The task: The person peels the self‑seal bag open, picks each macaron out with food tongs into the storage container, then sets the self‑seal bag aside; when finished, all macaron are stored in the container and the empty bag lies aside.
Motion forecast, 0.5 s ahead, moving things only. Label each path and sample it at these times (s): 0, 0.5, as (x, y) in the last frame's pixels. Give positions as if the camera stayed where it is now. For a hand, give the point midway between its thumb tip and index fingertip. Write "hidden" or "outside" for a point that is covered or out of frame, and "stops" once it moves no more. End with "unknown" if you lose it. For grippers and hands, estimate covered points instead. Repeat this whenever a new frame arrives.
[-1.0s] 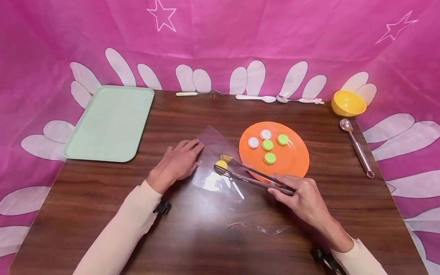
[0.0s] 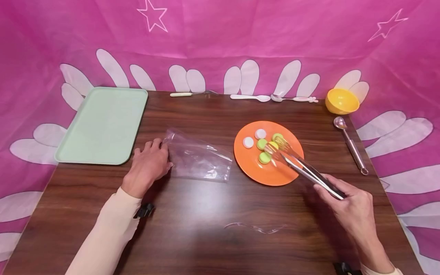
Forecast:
metal food tongs: (307, 170) (317, 174)
right hand: (325, 185) (336, 188)

